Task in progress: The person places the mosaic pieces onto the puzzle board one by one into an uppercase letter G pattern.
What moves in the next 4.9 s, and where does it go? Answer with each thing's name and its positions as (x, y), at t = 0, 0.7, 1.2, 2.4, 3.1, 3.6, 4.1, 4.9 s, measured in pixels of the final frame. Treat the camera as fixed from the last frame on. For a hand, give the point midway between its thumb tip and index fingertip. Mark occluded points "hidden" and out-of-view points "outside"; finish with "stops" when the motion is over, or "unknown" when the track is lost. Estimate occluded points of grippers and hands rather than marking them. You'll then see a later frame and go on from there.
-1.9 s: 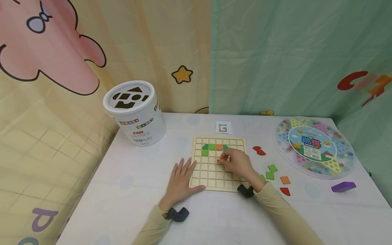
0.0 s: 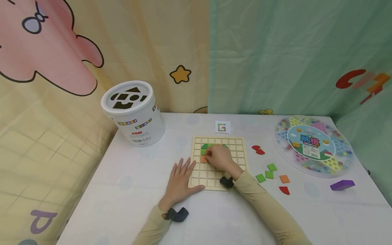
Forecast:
green square tile: (272, 167) (272, 167) (272, 167) (271, 167) (268, 165) (251, 161) (226, 167) (203, 166)
right hand: (203, 158) (204, 160) (216, 159) (270, 169) (268, 167) (251, 162) (225, 166) (202, 166)

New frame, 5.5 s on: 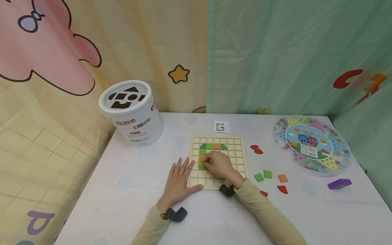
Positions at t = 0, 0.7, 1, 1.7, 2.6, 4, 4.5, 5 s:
red quarter-circle tile: (258, 151) (258, 151) (258, 151) (258, 151) (258, 151) (259, 156) (259, 157) (241, 160)
right hand: (202, 166) (203, 165) (203, 166) (216, 164) (258, 149) (260, 157) (260, 158) (239, 163)

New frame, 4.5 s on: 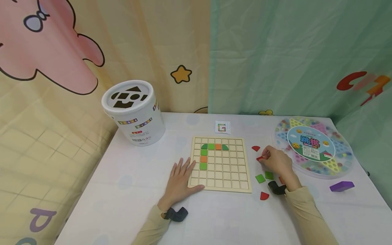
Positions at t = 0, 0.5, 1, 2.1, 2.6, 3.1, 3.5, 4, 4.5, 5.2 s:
red quarter-circle tile: (260, 158) (242, 160) (217, 170) (203, 173) stops
right hand: (262, 159) (241, 163) (217, 173) (202, 173) (202, 176) (203, 176) (203, 176) (204, 176) (211, 176) (253, 168)

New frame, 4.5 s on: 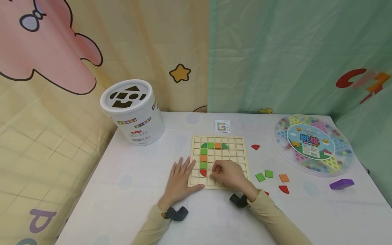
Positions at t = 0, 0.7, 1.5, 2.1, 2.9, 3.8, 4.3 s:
green square tile: (269, 174) (269, 174) (269, 173) (269, 170) (238, 168) (210, 172) (211, 173)
right hand: (211, 176) (253, 167) (267, 176) (266, 175) (238, 169) (211, 174) (211, 174)

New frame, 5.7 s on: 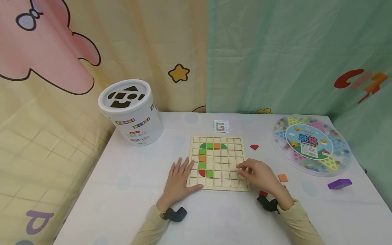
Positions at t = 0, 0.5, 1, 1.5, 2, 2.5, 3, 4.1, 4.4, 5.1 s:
orange square tile: (282, 178) (282, 178) (282, 178) (282, 177) (280, 177) (277, 176) (251, 168) (218, 173) stops
right hand: (237, 172) (272, 173) (282, 178) (285, 181) (282, 180) (278, 178) (249, 171) (216, 175) stops

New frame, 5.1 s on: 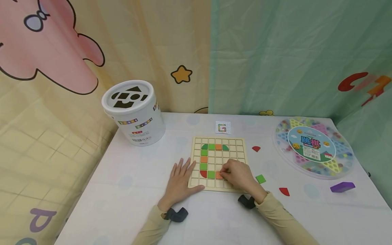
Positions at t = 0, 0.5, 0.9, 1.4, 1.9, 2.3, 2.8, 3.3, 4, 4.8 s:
red quarter-circle tile: (256, 148) (256, 148) (256, 148) (256, 148) (256, 147) (256, 148) (259, 149) (250, 154) (229, 175) (227, 175)
right hand: (220, 176) (220, 176) (226, 178) (250, 160) (255, 149) (256, 150) (259, 152) (249, 156) (231, 176) (227, 175)

